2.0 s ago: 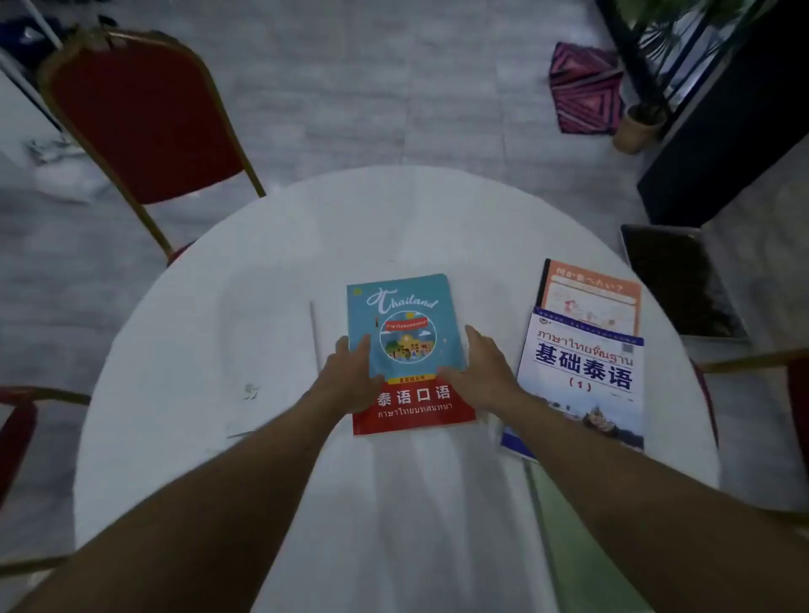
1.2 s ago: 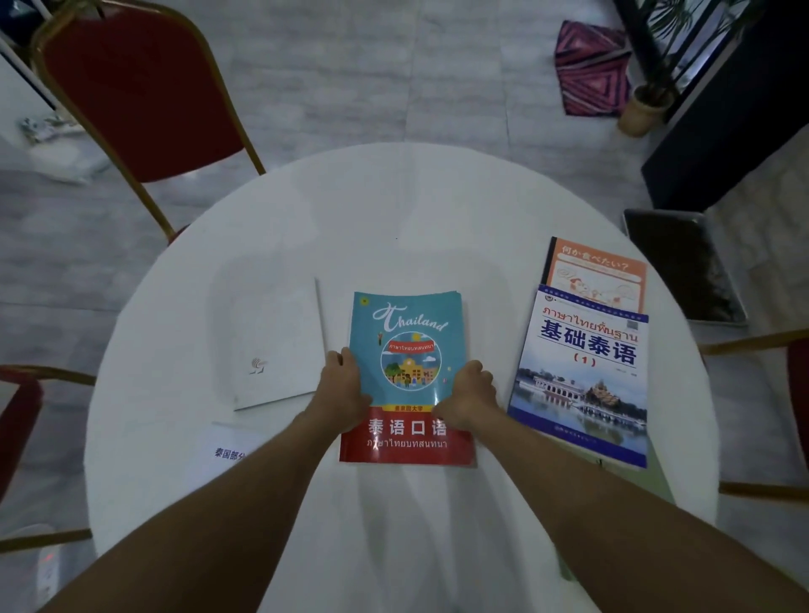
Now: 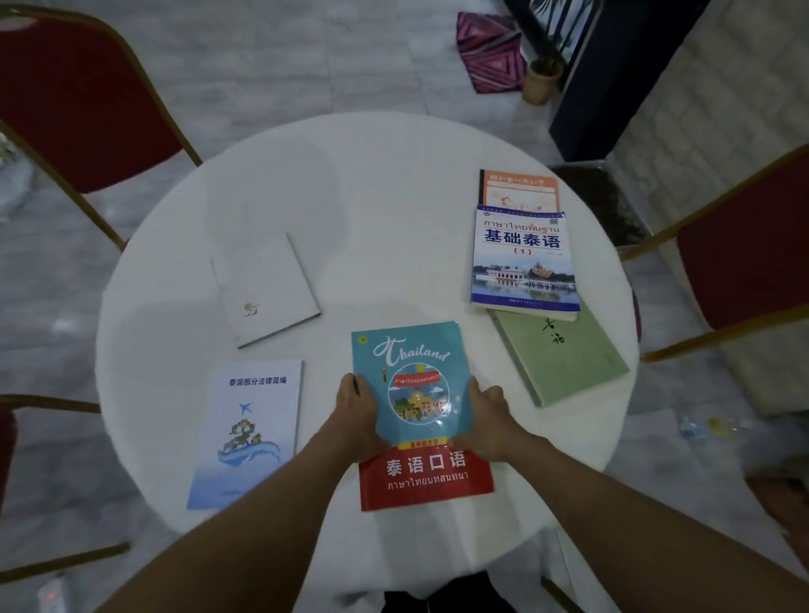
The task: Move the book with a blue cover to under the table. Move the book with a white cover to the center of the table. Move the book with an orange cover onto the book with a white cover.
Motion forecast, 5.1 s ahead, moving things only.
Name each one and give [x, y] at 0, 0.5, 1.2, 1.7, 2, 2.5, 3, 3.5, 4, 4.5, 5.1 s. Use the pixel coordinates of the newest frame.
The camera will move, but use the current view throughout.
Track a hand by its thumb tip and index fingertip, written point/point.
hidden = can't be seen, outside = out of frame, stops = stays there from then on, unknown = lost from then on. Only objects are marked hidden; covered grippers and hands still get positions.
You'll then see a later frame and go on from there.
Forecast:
teal and red Thailand book: [418, 412] [408, 427] [408, 427] [408, 427] [408, 427] [408, 427] hidden hidden hidden hidden hidden
white and navy Thai textbook: [523, 259] [523, 259] [517, 268] [503, 275] [466, 314] [416, 399] [420, 414] [421, 410] [420, 409] [406, 416] [406, 416]
left hand: [397, 439]/[363, 370] [438, 333]/[415, 304] [496, 261]/[480, 253] [482, 272]/[469, 250] [443, 317]/[426, 291] [386, 421]/[363, 377] [390, 434]/[364, 398] [391, 428]/[363, 387] [394, 433]/[365, 393] [411, 335]/[384, 302] [478, 249]/[451, 228]
right hand: [444, 444]/[467, 381] [486, 329]/[501, 305] [540, 263]/[565, 247] [530, 276]/[547, 249] [499, 316]/[513, 287] [444, 407]/[451, 370] [440, 409]/[457, 388] [456, 388]/[464, 378] [455, 392]/[463, 379] [477, 332]/[504, 306] [533, 252]/[552, 241]

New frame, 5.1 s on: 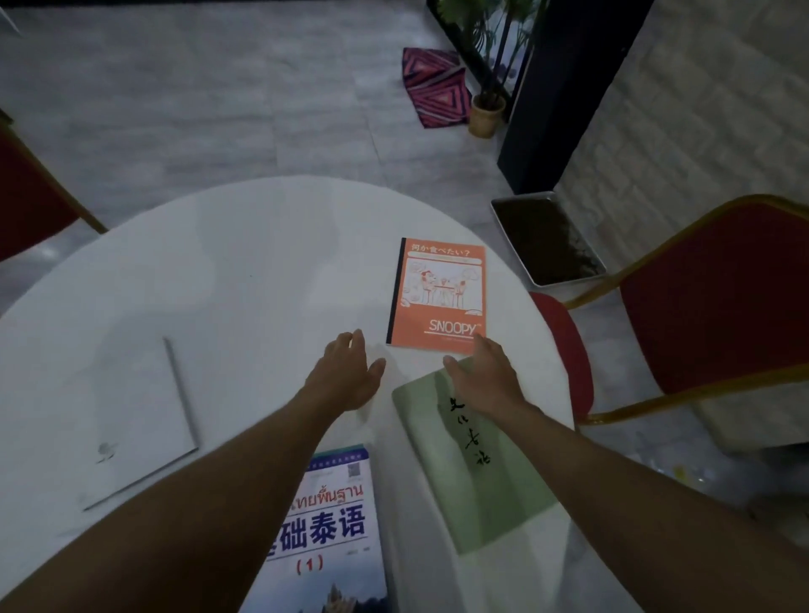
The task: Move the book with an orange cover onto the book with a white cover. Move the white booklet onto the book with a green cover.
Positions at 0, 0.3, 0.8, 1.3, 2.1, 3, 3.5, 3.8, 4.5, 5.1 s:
orange Snoopy notebook: [439, 294] [439, 295] [436, 297] [404, 286] [336, 480] [331, 561] [335, 556] [333, 558] [324, 578] [311, 568]
left hand: [383, 358]/[356, 328] [406, 332]/[384, 321] [408, 324]/[396, 316] [375, 316]/[366, 290] [280, 552]/[270, 516] [265, 604]/[249, 559] [276, 595]/[258, 557] [277, 598]/[259, 551] [261, 545]/[244, 510] [154, 561]/[98, 553]
right hand: [447, 356]/[472, 334] [457, 338]/[475, 324] [475, 345]/[482, 327] [438, 318]/[443, 312] [373, 545]/[390, 493] [351, 585]/[385, 519] [358, 573]/[387, 511] [359, 570]/[387, 509] [344, 523]/[364, 489] [247, 456]/[273, 406]

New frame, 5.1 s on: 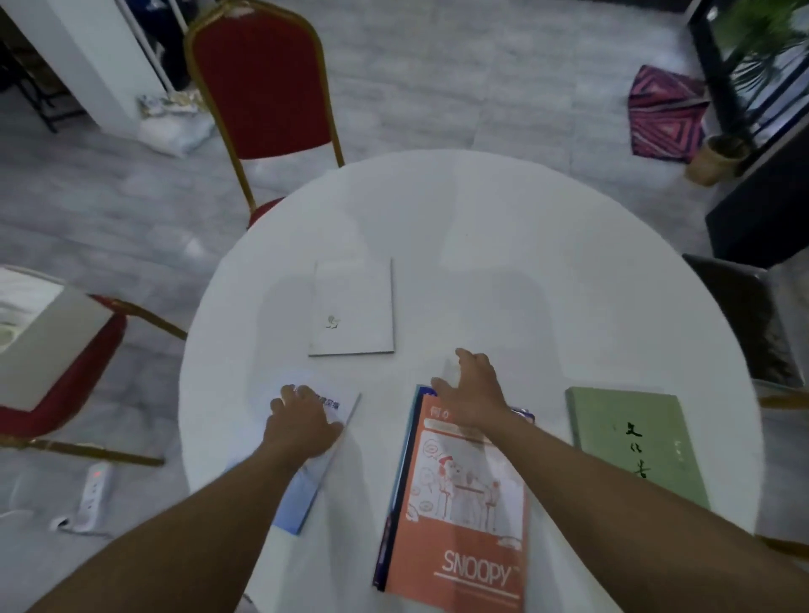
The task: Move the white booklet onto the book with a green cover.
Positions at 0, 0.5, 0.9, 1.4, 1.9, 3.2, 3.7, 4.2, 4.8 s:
plain white booklet: [353, 306] [349, 305] [344, 312] [379, 304] [534, 337] [697, 436] [680, 424] [681, 430] [590, 457]
light blue airplane booklet: [307, 455] [268, 425] [266, 428] [265, 415] [396, 389] [652, 470] [650, 477] stops
left hand: [344, 418]/[307, 391] [302, 404]/[266, 364] [289, 402]/[245, 374] [262, 372]/[252, 343] [377, 339]/[360, 304] [599, 426]/[593, 399] [618, 452]/[584, 404] [617, 447]/[583, 400] [566, 434]/[542, 393]
right hand: [433, 378]/[459, 350] [349, 341]/[393, 328] [360, 347]/[390, 335] [393, 343]/[407, 318] [566, 387]/[565, 349] [681, 455]/[674, 459] [684, 476]/[686, 457] [685, 482]/[682, 471] [649, 448]/[663, 431]

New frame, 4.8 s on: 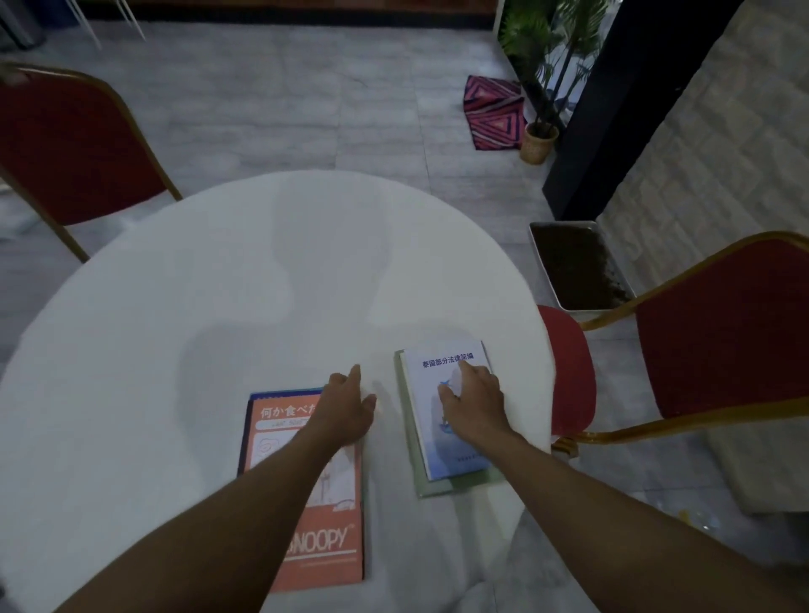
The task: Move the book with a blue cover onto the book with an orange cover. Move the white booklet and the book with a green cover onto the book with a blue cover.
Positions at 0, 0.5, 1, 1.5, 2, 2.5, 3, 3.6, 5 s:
teal and red Thailand book: hidden hidden [300, 386] [275, 328] [281, 322] [286, 326] [285, 299] [294, 362] hidden
white and navy Thai textbook: [218, 507] [218, 507] [292, 393] [257, 347] [265, 341] [270, 344] [272, 312] hidden hidden
orange Snoopy notebook: [310, 493] [310, 493] [301, 488] [268, 405] [276, 396] [280, 395] [280, 393] [301, 448] [300, 444]
green calligraphy book: [436, 484] [436, 484] [436, 484] [436, 484] [436, 484] [436, 484] [436, 484] [436, 484] [468, 477]
left hand: [374, 393]/[356, 365] [272, 452]/[240, 437] [268, 455]/[255, 441] [232, 389]/[224, 350] [228, 387]/[215, 355] [239, 386]/[226, 351] [250, 376]/[236, 346] [255, 436]/[245, 421] [425, 408]/[410, 409]
right hand: [444, 383]/[460, 366] [330, 450]/[367, 437] [330, 476]/[343, 452] [315, 394]/[329, 360] [315, 390]/[336, 361] [320, 389]/[342, 364] [318, 387]/[343, 361] [334, 437]/[350, 414] [465, 402]/[480, 407]

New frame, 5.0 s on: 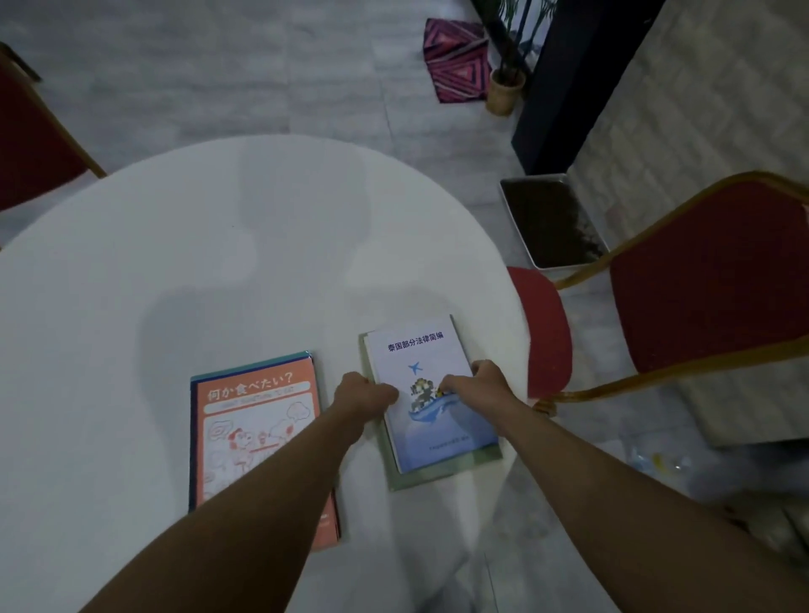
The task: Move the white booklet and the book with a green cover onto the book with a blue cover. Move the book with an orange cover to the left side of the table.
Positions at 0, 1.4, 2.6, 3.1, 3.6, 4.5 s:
orange Snoopy notebook: [257, 442] [257, 442] [257, 442] [257, 442] [257, 442] [254, 406]
light blue airplane booklet: [429, 393] [423, 358] [419, 418] [418, 418] [413, 407] [413, 407]
green calligraphy book: [442, 469] [424, 305] [405, 340] [404, 341] [370, 422] [370, 422]
left hand: [395, 395]/[380, 396] [396, 361]/[381, 310] [385, 401]/[360, 391] [368, 393]/[338, 373] [241, 428]/[202, 420] [215, 404]/[189, 395]
right hand: [437, 385]/[454, 387] [430, 358]/[455, 315] [429, 407]/[457, 396] [427, 392]/[452, 370] [298, 414]/[333, 377] [269, 391]/[300, 361]

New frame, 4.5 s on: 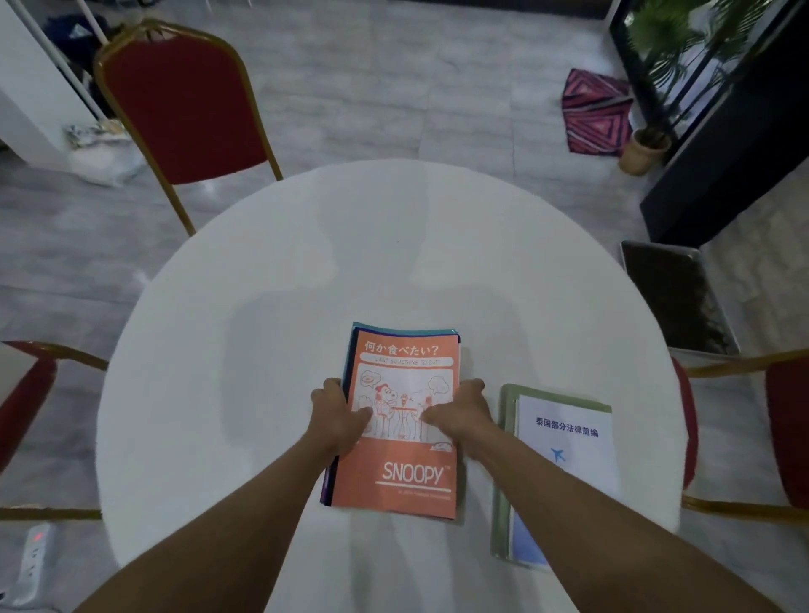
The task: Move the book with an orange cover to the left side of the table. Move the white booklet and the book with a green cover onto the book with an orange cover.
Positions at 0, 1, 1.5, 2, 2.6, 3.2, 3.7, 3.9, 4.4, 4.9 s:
orange Snoopy notebook: [402, 418] [409, 309] [415, 309] [406, 358] stops
plain white booklet: hidden hidden hidden hidden hidden [463, 452] [406, 367] [403, 361] [405, 366] [409, 373]
light blue airplane booklet: [565, 455] [565, 455] [565, 455] [565, 455] [562, 478] [476, 375] [413, 302] [409, 298] [411, 302] [414, 309]
green calligraphy book: [506, 468] [506, 468] [506, 468] [506, 468] [561, 392] [467, 459] [464, 254] [457, 256] stops
left hand: [371, 407]/[347, 390] [387, 306]/[372, 297] [405, 309]/[381, 285] [507, 404]/[472, 397] [532, 439]/[502, 430] [451, 341]/[444, 335] [387, 278]/[380, 290] [384, 278]/[373, 288] [384, 286]/[376, 266] [389, 294]/[384, 277]
right hand: [423, 410]/[454, 389] [434, 311]/[466, 295] [463, 299]/[494, 288] [572, 406]/[603, 388] [576, 451]/[598, 461] [497, 352]/[526, 366] [433, 281]/[466, 295] [430, 282]/[458, 295] [434, 295]/[462, 283] [439, 302]/[465, 292]

